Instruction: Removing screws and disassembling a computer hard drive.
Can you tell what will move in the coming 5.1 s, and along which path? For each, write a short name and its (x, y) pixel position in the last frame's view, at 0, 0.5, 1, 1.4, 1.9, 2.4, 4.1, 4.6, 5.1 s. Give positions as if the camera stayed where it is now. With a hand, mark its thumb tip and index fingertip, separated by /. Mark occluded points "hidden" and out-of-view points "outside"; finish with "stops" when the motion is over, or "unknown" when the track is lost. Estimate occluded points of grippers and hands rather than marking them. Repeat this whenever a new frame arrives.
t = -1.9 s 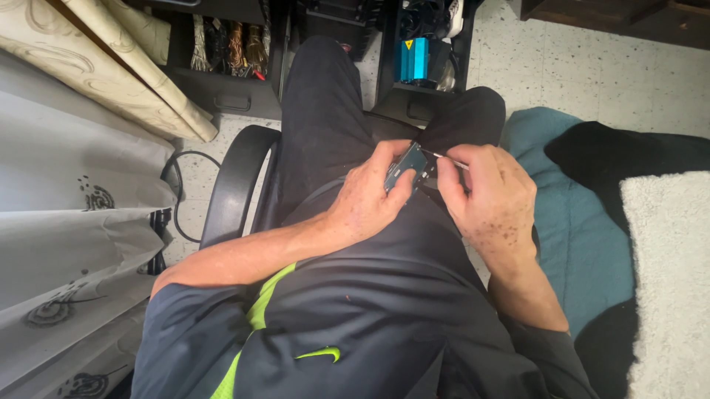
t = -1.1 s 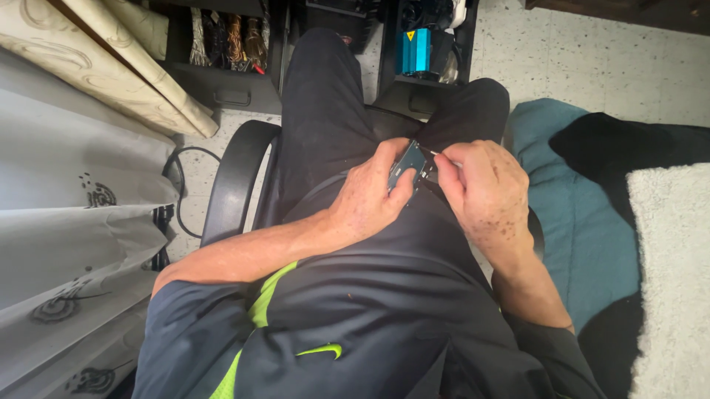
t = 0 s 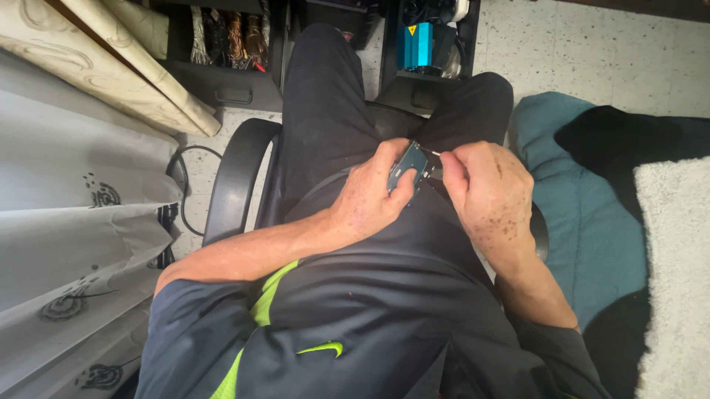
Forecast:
small hard drive with teal circuit board: (409, 167) (410, 168) (412, 168) (413, 171) (423, 176) (431, 173) (427, 134) (432, 136) (430, 140)
silver precision screwdriver: (448, 157) (448, 157) (449, 159) (456, 163) (486, 151) (509, 141) hidden hidden hidden
left hand: (413, 175)/(406, 144) (414, 176)/(406, 145) (414, 177)/(407, 144) (417, 173)/(413, 142) (428, 170)/(439, 162) (440, 171)/(453, 149) (438, 126)/(448, 99) (441, 129)/(449, 103) (442, 133)/(450, 106)
right hand: (447, 155)/(462, 159) (445, 158)/(459, 159) (443, 165)/(454, 160) (442, 162)/(456, 157) (490, 150)/(516, 146) (514, 135)/(516, 132) outside (601, 281)/(608, 267) unknown

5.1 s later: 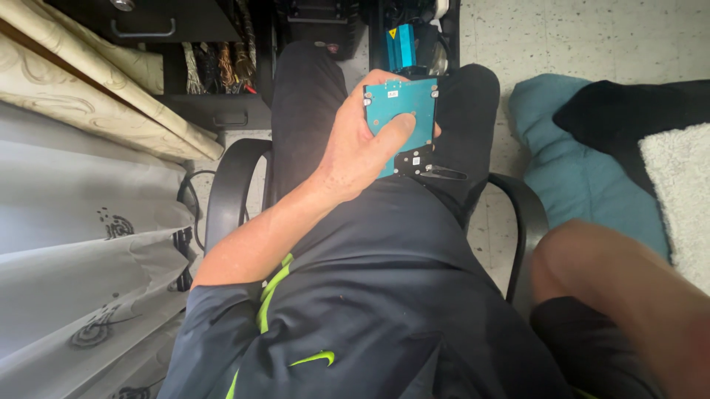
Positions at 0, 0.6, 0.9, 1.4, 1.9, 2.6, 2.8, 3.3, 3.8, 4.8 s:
small hard drive with teal circuit board: (401, 127) (401, 115) (405, 120) (404, 117) (415, 98) (424, 57) (420, 72) (431, 127) (431, 141) (422, 150)
silver precision screwdriver: hidden (481, 139) (479, 139) (476, 115) hidden hidden hidden (506, 120) (508, 138) hidden
left hand: (409, 119)/(414, 94) (410, 146)/(439, 152) (404, 142)/(423, 134) (393, 97)/(376, 49) (379, 89)/(354, 30) (404, 105)/(411, 76) (414, 112)/(415, 81) (419, 140)/(420, 110) (417, 151)/(423, 119) (421, 142)/(449, 115)

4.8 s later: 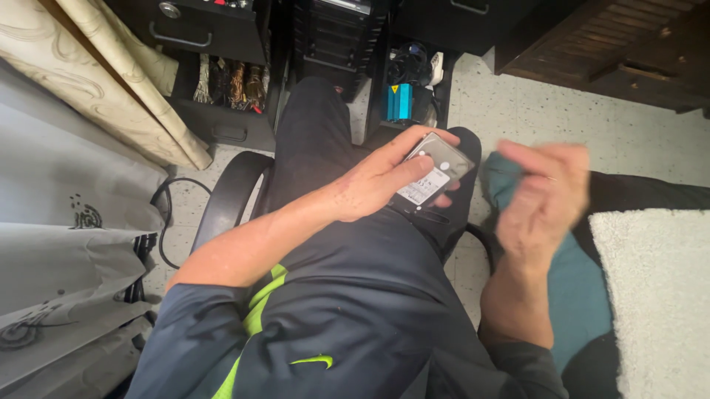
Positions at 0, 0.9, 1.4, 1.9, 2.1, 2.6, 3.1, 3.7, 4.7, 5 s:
small hard drive with teal circuit board: (430, 172) (427, 164) (429, 163) (425, 152) (423, 148) (420, 147) (421, 149) (424, 147) (402, 166) (402, 168)
silver precision screwdriver: hidden (472, 166) (477, 167) (471, 171) (466, 168) (464, 163) (465, 161) (465, 164) (439, 171) (434, 173)
left hand: (431, 164)/(457, 144) (427, 157)/(452, 123) (430, 160)/(454, 123) (426, 160)/(442, 111) (424, 156)/(439, 108) (422, 155)/(434, 105) (420, 161)/(429, 111) (422, 161)/(433, 110) (397, 176)/(406, 135) (399, 179)/(406, 136)
right hand: (535, 176)/(509, 149) (460, 159)/(463, 144) (462, 160)/(466, 146) (453, 162)/(464, 152) (471, 167)/(473, 158) (474, 156)/(472, 167) (469, 152)/(481, 163) (464, 156)/(481, 163) (441, 174)/(444, 166) (433, 172)/(438, 169)

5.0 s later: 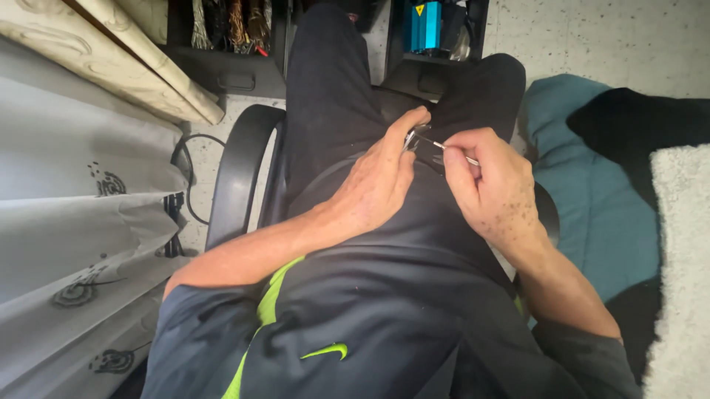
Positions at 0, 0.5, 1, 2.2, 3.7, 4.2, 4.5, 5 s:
silver precision screwdriver: (450, 151) (444, 153) (443, 153) (434, 147) (467, 163) (457, 166) (460, 166) (453, 159)
left hand: (410, 158)/(418, 109) (408, 159)/(414, 109) (407, 163)/(415, 116) (406, 163)/(412, 121) (450, 162)/(459, 159) (436, 161)/(444, 154) (440, 162)/(446, 154) (415, 166)/(423, 130)
right hand: (449, 150)/(455, 146) (439, 149)/(445, 152) (436, 152)/(444, 151) (446, 152)/(443, 156) (472, 164)/(477, 151) (470, 171)/(456, 180) (467, 167)/(457, 169) (438, 153)/(444, 152)

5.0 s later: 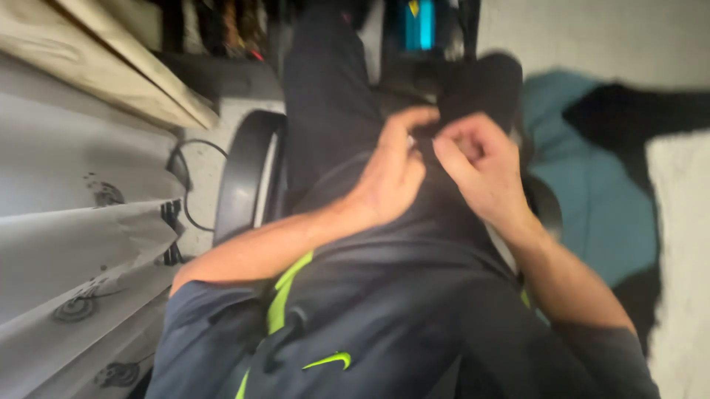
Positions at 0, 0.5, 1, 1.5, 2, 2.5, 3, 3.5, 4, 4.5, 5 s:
small hard drive with teal circuit board: (414, 146) (412, 148) (411, 149) (410, 153) (410, 152) (407, 151) (405, 154) (407, 156) (411, 156) (405, 165) (476, 194)
silver precision screwdriver: (458, 150) (450, 141) (449, 151) (448, 156) (449, 156) (445, 157) (438, 157) (439, 159) (444, 157) (477, 145) (523, 153)
left hand: (418, 158)/(427, 121) (423, 159)/(436, 115) (414, 161)/(432, 116) (410, 164)/(431, 123) (411, 164)/(430, 125) (407, 163)/(425, 124) (408, 164)/(424, 126) (410, 168)/(429, 133) (410, 171)/(434, 140) (418, 150)/(430, 125) (484, 149)/(510, 152)
right hand: (442, 144)/(448, 143) (442, 135)/(453, 134) (445, 147)/(456, 154) (442, 154)/(452, 161) (443, 154)/(453, 159) (437, 154)/(449, 153) (434, 158)/(444, 153) (439, 159)/(444, 161) (455, 148)/(450, 157) (463, 147)/(475, 144) (561, 159)/(574, 139)

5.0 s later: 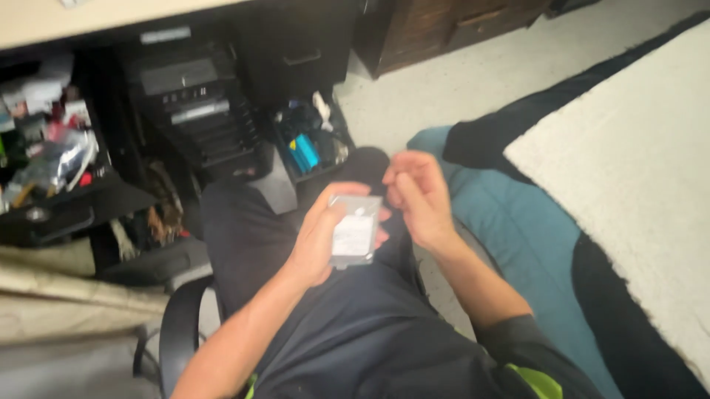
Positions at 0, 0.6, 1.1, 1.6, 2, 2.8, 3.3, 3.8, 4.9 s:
small hard drive with teal circuit board: (354, 229) (357, 214) (355, 218) (339, 209) (333, 221) (331, 221) (329, 227) stops
silver precision screwdriver: (364, 187) (401, 175) (403, 177) (387, 192) (374, 204) (372, 208) (349, 177) (355, 177) (362, 172)
left hand: (337, 198)/(360, 190) (355, 201)/(370, 178) (351, 206)/(369, 185) (345, 196)/(358, 178) (343, 204)/(346, 196) (336, 199)/(343, 202) (336, 203)/(345, 205) (347, 211)/(357, 210) (347, 208)/(357, 212)
right hand: (400, 176)/(398, 161) (407, 173)/(396, 169) (410, 180)/(398, 174) (369, 198)/(363, 188) (368, 205)/(370, 194) (364, 212)/(363, 201) (348, 180)/(343, 172) (345, 186)/(353, 172) (360, 177)/(369, 136)

